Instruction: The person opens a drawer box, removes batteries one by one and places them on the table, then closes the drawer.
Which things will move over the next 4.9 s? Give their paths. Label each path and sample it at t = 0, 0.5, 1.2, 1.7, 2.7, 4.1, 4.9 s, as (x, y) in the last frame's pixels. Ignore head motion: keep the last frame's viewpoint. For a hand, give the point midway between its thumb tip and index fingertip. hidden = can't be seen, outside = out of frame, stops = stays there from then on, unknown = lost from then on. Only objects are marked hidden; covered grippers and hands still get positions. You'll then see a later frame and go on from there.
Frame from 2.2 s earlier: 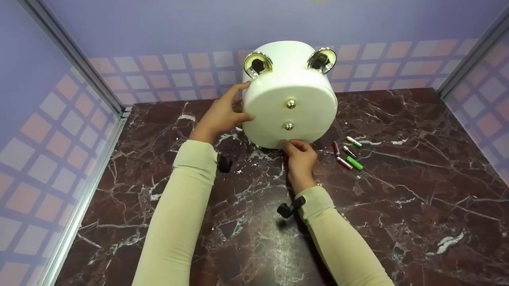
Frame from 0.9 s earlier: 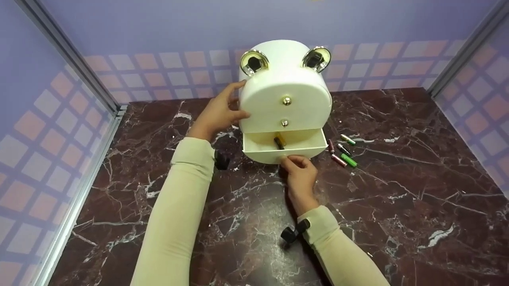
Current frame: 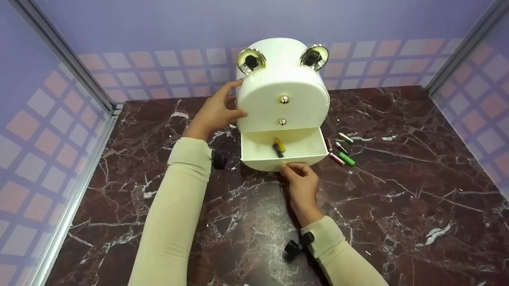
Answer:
yellow battery: (279, 144) (279, 144) (279, 144) (279, 144) hidden hidden (301, 140)
right hand: (281, 162) (291, 162) (294, 139) (283, 137) (278, 144) (294, 149) (301, 140)

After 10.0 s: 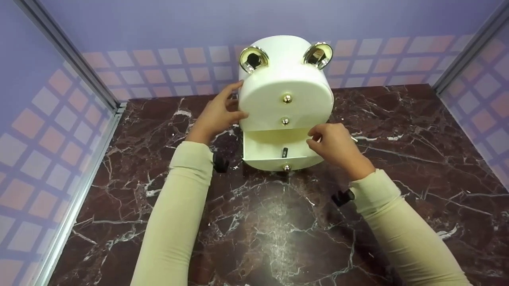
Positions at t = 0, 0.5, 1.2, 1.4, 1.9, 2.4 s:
right hand: (306, 136) (292, 145) (288, 150) (286, 150) (281, 148) (281, 150)

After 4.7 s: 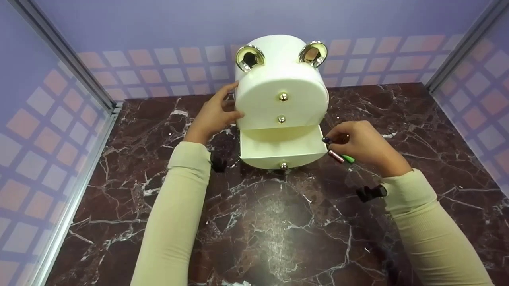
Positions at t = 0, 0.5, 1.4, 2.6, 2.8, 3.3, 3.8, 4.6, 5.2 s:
black battery: (327, 141) (333, 146) (339, 161) (339, 167) (342, 169) (342, 169) (342, 169) hidden hidden
right hand: (326, 142) (331, 148) (336, 162) (337, 162) (337, 158) (326, 140) (308, 137) (280, 145) (272, 156)

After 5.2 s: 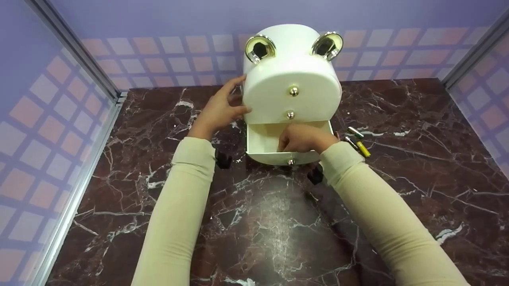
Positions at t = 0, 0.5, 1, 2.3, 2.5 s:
blue and black battery: hidden hidden (282, 151) (295, 143) (299, 142)
right hand: (280, 152) (282, 153) (282, 149) (295, 142) (300, 142)

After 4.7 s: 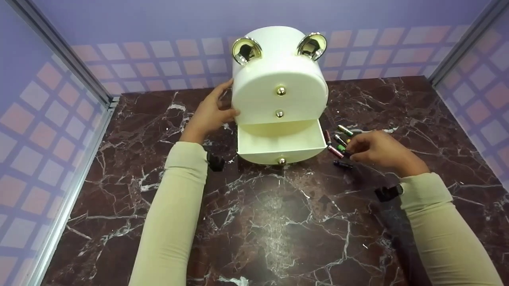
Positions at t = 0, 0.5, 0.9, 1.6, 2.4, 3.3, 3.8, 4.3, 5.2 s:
blue and black battery: (348, 154) (351, 160) (352, 163) (353, 163) (354, 162) (359, 166) stops
right hand: (346, 152) (350, 158) (352, 161) (351, 161) (351, 159) (302, 160) (280, 162) (277, 158) (281, 153)

